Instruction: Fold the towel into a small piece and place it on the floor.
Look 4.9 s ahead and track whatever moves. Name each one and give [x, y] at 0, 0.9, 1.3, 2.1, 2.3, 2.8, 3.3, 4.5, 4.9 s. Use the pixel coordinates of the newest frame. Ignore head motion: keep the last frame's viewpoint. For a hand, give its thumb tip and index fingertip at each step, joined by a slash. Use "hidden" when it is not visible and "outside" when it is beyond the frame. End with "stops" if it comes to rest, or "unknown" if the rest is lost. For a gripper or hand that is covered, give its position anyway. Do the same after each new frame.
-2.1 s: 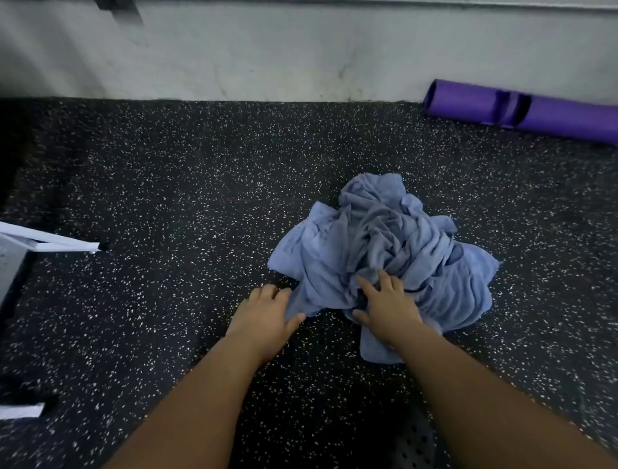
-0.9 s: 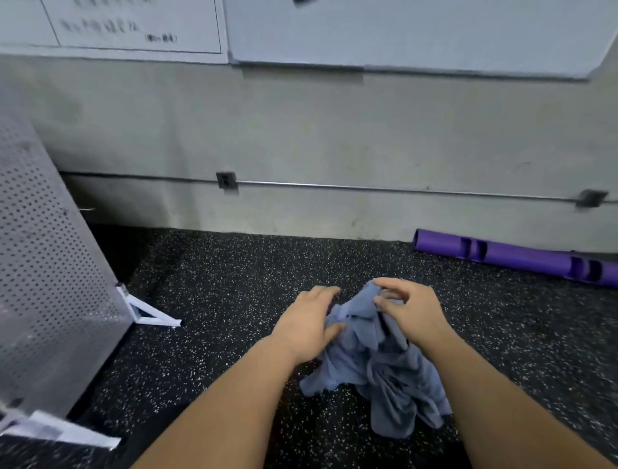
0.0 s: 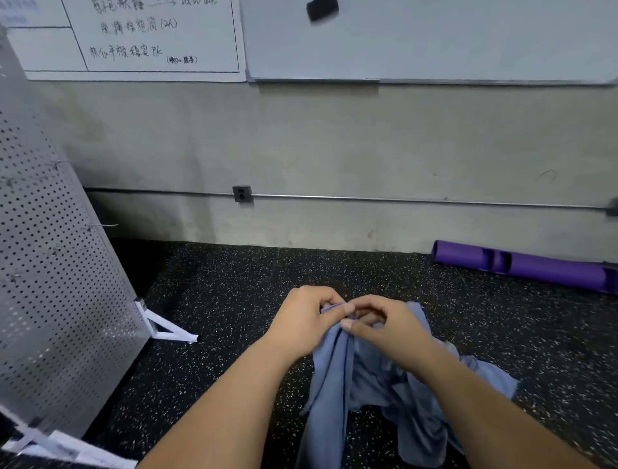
blue towel: [333, 377] [321, 330] [321, 319] [331, 334] [327, 323] [341, 321] [322, 337] [332, 332] [329, 339]
left hand: [351, 305]/[347, 314] [296, 269]/[294, 270] [272, 255]/[270, 261] [329, 284]/[329, 285] [309, 272]/[309, 276] [328, 288]/[330, 269] [303, 277]/[302, 281] [329, 293]/[327, 295] [307, 289]/[304, 294]
right hand: [344, 324]/[345, 312] [348, 294]/[345, 298] [369, 299]/[369, 300] [346, 296]/[348, 295] [354, 296]/[356, 295] [347, 281]/[345, 279] [357, 293]/[357, 290] [342, 295]/[341, 293] [363, 294]/[362, 297]

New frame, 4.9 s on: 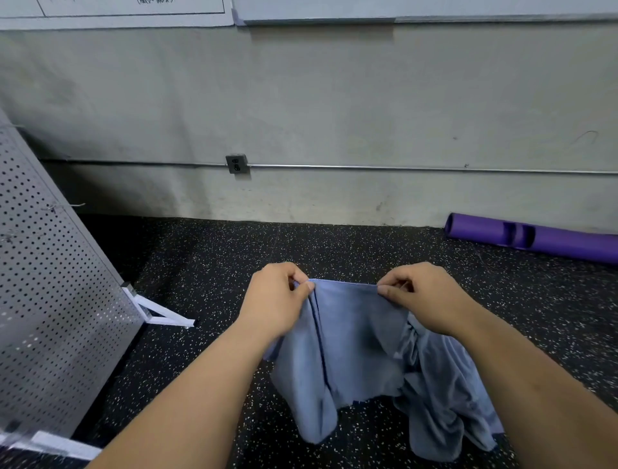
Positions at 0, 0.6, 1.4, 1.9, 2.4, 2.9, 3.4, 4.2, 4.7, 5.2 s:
blue towel: [338, 346] [353, 336] [335, 333] [355, 347] [347, 336] [344, 350] [337, 320] [330, 304] [337, 301] [334, 312]
left hand: [310, 283]/[307, 290] [315, 285]/[316, 267] [326, 278]/[329, 266] [333, 278]/[337, 271] [333, 279]/[334, 267] [338, 288]/[340, 285] [278, 256]/[281, 253] [240, 249]/[242, 247] [243, 265]/[243, 261] [234, 261]/[235, 264]
right hand: [379, 289]/[378, 293] [379, 287]/[356, 275] [352, 277]/[350, 287] [352, 271]/[358, 288] [347, 278]/[348, 277] [345, 293]/[347, 289] [383, 301]/[388, 298] [430, 264]/[427, 263] [436, 262]/[437, 247] [432, 273]/[430, 271]

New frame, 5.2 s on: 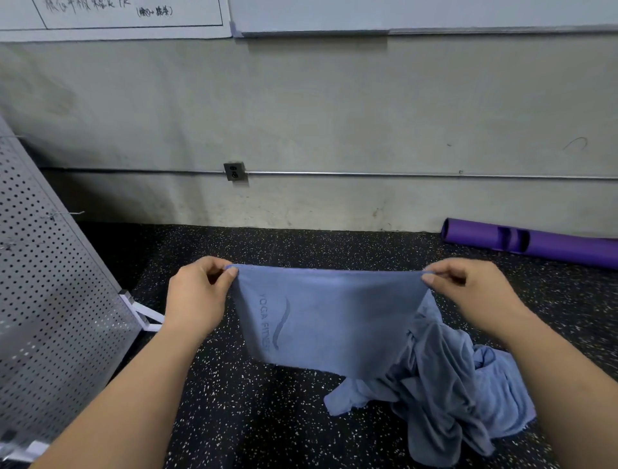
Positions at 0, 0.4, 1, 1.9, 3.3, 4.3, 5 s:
blue towel: [330, 317] [326, 307] [330, 296] [334, 321] [333, 339] [358, 320] [350, 316]
left hand: [232, 267]/[232, 270] [234, 266]/[235, 269] [239, 255]/[242, 260] [308, 277]/[307, 280] [308, 269]/[336, 280] [310, 299]/[309, 294] [301, 285]/[291, 285]
right hand: [426, 277]/[424, 276] [428, 270]/[427, 269] [443, 250]/[437, 249] [358, 268]/[354, 269] [333, 286]/[338, 277] [387, 267]/[382, 261] [379, 278]/[376, 276]

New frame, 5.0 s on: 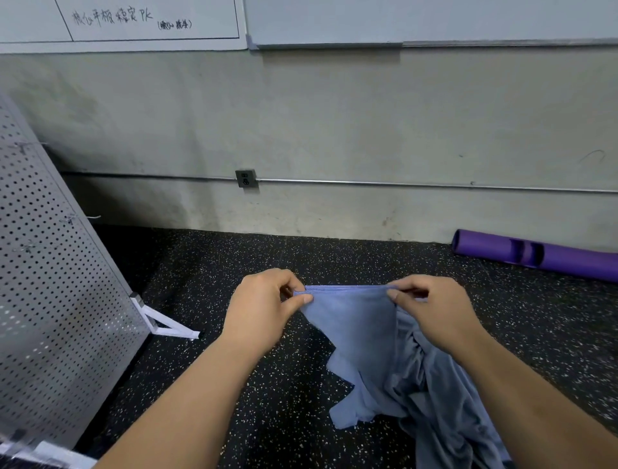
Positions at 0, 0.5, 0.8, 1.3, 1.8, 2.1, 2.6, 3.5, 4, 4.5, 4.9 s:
blue towel: [359, 329] [341, 336] [339, 326] [349, 335] [341, 325] [357, 333] [354, 365] [338, 310] [346, 309] [370, 338] [355, 344]
left hand: [310, 295]/[301, 295] [304, 296]/[297, 297] [301, 294]/[297, 294] [302, 297]/[301, 298] [298, 276]/[297, 278] [313, 300]/[311, 279] [348, 307]/[353, 306] [268, 260]/[274, 260] [266, 269]/[277, 267] [374, 320]/[371, 285] [352, 309]/[346, 309]
right hand: [390, 291]/[386, 288] [386, 299]/[386, 295] [388, 297]/[390, 295] [393, 299]/[396, 295] [395, 286]/[396, 284] [378, 296]/[376, 289] [364, 328]/[362, 309] [399, 310]/[399, 298] [400, 289]/[404, 287] [371, 304]/[372, 300] [388, 306]/[391, 298]

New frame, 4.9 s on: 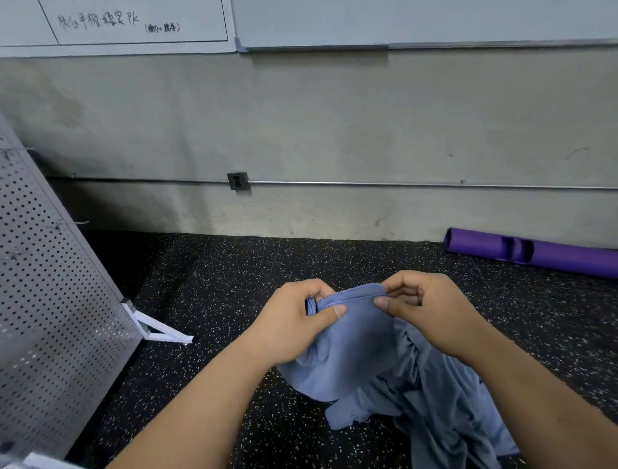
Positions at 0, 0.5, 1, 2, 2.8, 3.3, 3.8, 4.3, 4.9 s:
blue towel: [346, 343] [346, 344] [339, 358] [338, 347] [336, 297] [344, 305] [341, 321] [346, 314] [348, 302]
left hand: [342, 309]/[336, 309] [341, 296]/[333, 316] [343, 326]/[352, 320] [335, 306]/[339, 306] [258, 268]/[266, 261] [259, 277]/[260, 269] [260, 295]/[263, 282] [260, 292]/[266, 275] [262, 275]/[263, 280]
right hand: [377, 306]/[381, 297] [373, 291]/[374, 293] [362, 299]/[363, 293] [362, 301]/[366, 292] [422, 272]/[423, 263] [430, 283]/[434, 279] [429, 312]/[424, 299] [425, 302]/[422, 289] [431, 276]/[429, 275]

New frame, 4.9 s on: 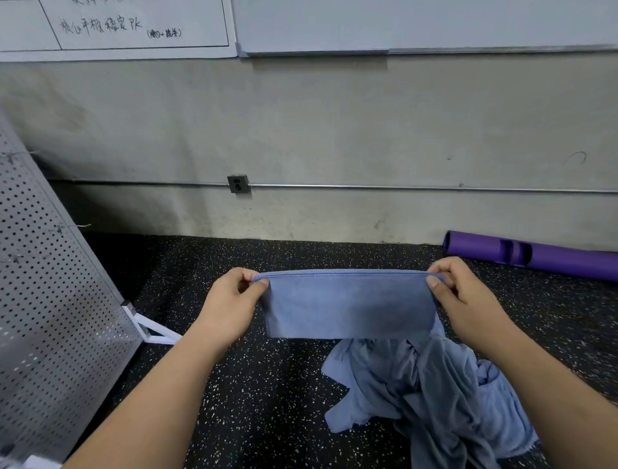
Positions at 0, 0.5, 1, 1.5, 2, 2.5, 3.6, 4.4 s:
blue towel: [348, 305] [344, 317] [355, 305] [336, 324] [339, 322] [345, 324] [344, 324] [344, 306]
left hand: [263, 278]/[264, 283] [261, 268]/[261, 270] [269, 274]/[273, 278] [253, 268]/[256, 264] [257, 274]/[259, 260] [267, 281]/[265, 273] [283, 317]/[281, 302] [269, 278]/[270, 293]
right hand: [430, 279]/[428, 278] [417, 279]/[410, 270] [430, 267]/[419, 264] [410, 306]/[398, 284] [412, 298]/[404, 291] [414, 295]/[414, 279] [413, 323]/[406, 293] [423, 288]/[413, 284]

